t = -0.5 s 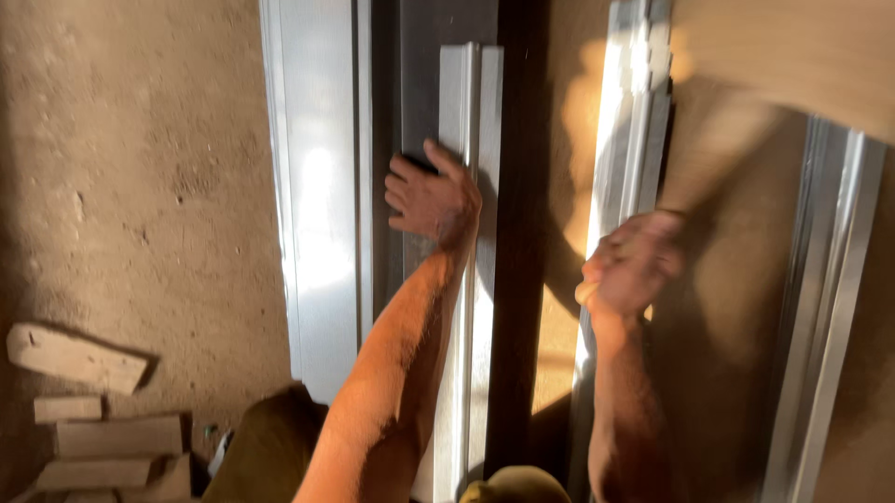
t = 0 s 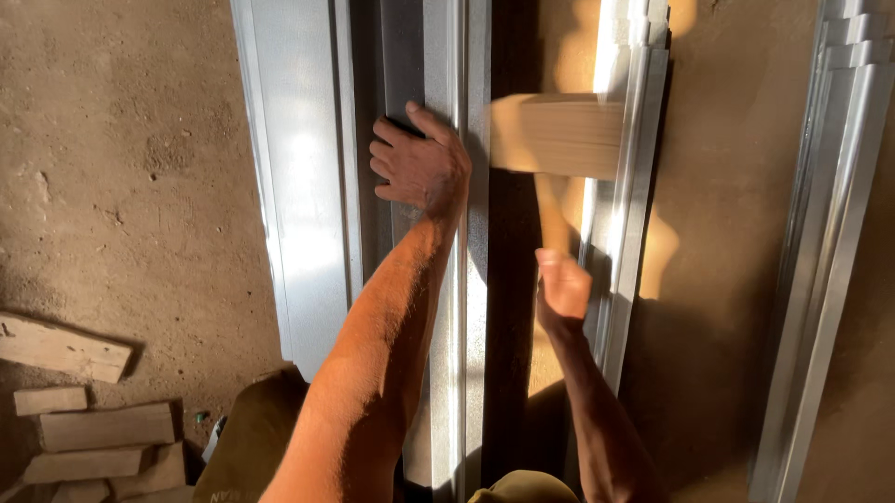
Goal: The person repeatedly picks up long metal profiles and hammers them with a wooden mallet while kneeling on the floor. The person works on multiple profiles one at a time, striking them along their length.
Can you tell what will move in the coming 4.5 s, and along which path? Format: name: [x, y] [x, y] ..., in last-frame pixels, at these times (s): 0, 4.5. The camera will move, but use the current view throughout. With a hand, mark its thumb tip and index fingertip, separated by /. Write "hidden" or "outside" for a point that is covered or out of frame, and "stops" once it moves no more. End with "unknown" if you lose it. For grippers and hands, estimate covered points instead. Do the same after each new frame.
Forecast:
wooden mallet: [557, 140] [511, 499]
long ribbed metal profile: [461, 231] [442, 364]
left hand: [413, 108]/[385, 127] [498, 366]/[508, 356]
right hand: [621, 272]/[589, 278] outside

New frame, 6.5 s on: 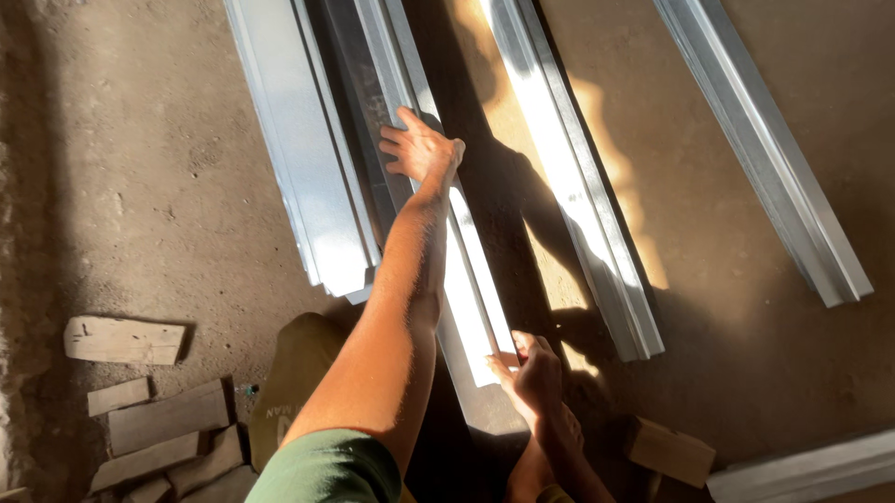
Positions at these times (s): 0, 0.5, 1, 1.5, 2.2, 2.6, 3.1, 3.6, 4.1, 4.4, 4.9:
wooden mallet: [671, 453] [671, 453] [671, 454] outside [731, 398] [686, 365] [550, 108] outside outside outside outside
long ribbed metal profile: [436, 182] [451, 222] [459, 245] [461, 257] [461, 250] [459, 235] [436, 163] [428, 125] [424, 122] [424, 119] [429, 124]
left hand: [454, 147]/[405, 109] [477, 160]/[431, 119] [536, 287]/[493, 293] [532, 286]/[500, 295] [531, 285]/[506, 295] [538, 294]/[505, 302] [358, 32]/[334, 66] [367, 39]/[351, 85] [368, 50]/[355, 96] [368, 48]/[354, 94] [366, 48]/[355, 89]
right hand: [489, 360]/[519, 334] [530, 376]/[541, 351] outside outside [651, 471]/[642, 484] [643, 456]/[632, 470] [559, 197]/[554, 219] outside/[469, 29] outside/[500, 0] [518, 13]/[505, 45] [538, 79]/[531, 90]

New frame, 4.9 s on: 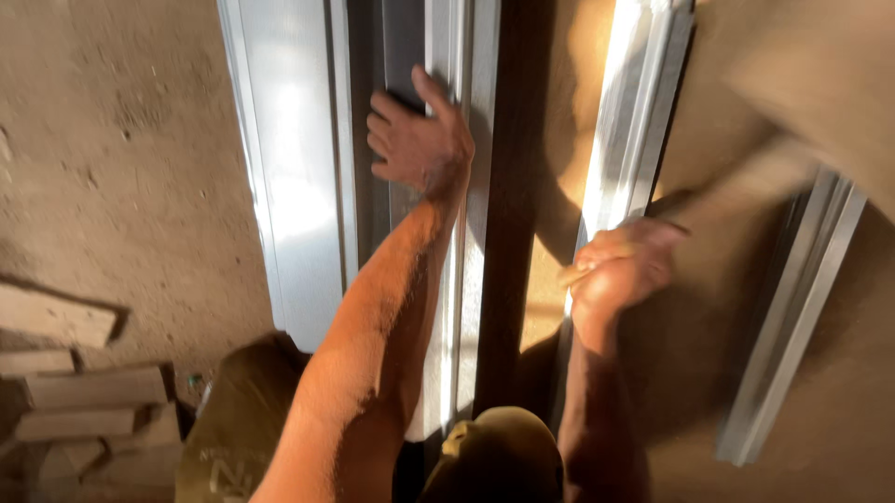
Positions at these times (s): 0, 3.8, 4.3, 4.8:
wooden mallet: [825, 98] outside outside outside
long ribbed metal profile: [466, 210] [444, 343] [446, 330] [445, 331]
left hand: [421, 76]/[386, 98] [514, 348]/[480, 327] [501, 337]/[482, 319] [501, 341]/[494, 323]
right hand: [616, 232]/[601, 241] outside outside [459, 502]/[467, 492]

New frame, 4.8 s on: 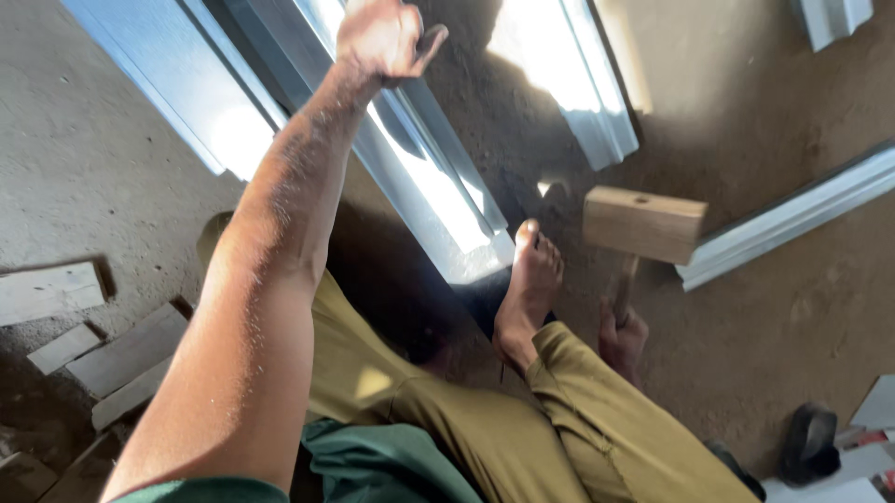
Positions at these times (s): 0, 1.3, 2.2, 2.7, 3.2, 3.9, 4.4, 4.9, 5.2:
long ribbed metal profile: [399, 98] outside outside outside outside outside outside outside outside
left hand: [433, 23]/[416, 15] outside outside outside outside outside outside outside outside
right hand: [527, 266]/[532, 256] [591, 92]/[597, 64] [574, 98]/[602, 52] [567, 107]/[602, 61] [832, 24]/[824, 48] [611, 170]/[607, 167] [615, 216]/[619, 209] [654, 54]/[658, 53] [658, 50]/[662, 60]

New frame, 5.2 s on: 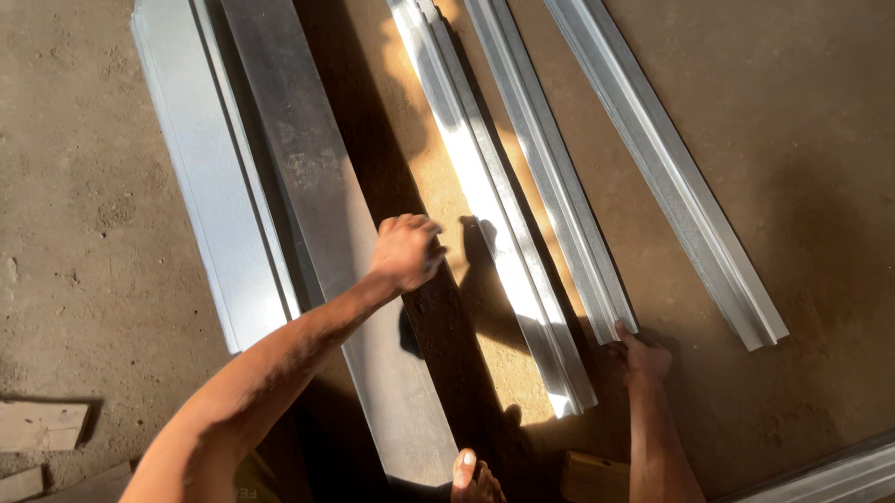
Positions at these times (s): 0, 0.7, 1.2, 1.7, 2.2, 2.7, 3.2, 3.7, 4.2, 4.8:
wooden mallet: [596, 478] [596, 478] [596, 478] [596, 478] [596, 478] [596, 478] [610, 491] outside outside [616, 426]
long ribbed metal profile: [547, 161] [619, 200] stops
long ribbed metal profile: [666, 168] [670, 173] [553, 201] [375, 216] [361, 235] [386, 267] [397, 311] [403, 310] [406, 319] [393, 297]
left hand: [446, 250]/[440, 229] [425, 257]/[410, 250] [575, 178]/[544, 189] [393, 219]/[366, 218] [385, 225]/[332, 190] [411, 242]/[348, 197] [475, 370]/[433, 371] [477, 359]/[441, 369] [467, 356]/[444, 371] [460, 342]/[444, 341]
right hand: [622, 319]/[627, 326] [794, 323]/[789, 327] [523, 414]/[529, 402] [411, 448]/[435, 383] [432, 433]/[455, 399] [468, 459]/[480, 427] outside outside outside outside

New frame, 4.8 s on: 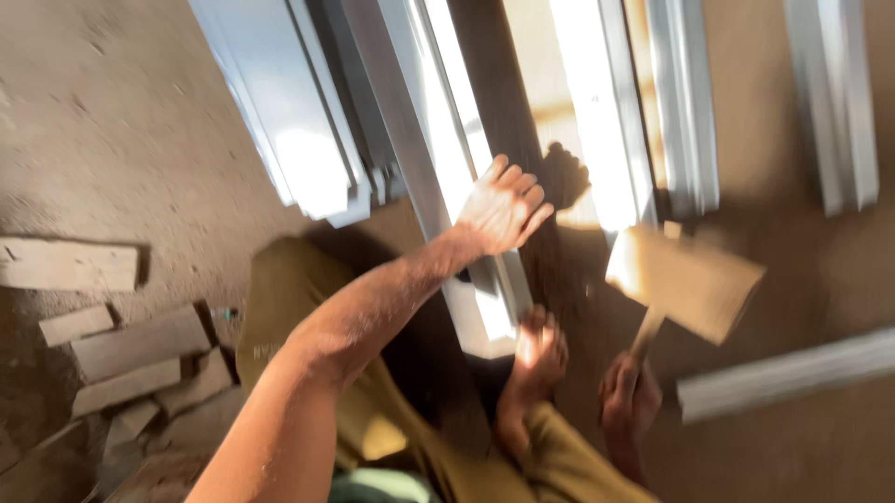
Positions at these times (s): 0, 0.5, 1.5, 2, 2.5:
wooden mallet: [682, 284] outside outside outside outside
long ribbed metal profile: [459, 140] [426, 22] outside outside [420, 6]
left hand: [536, 193]/[514, 192] outside outside outside outside
right hand: [632, 359]/[615, 371] [584, 37]/[560, 64] outside outside outside/[567, 30]

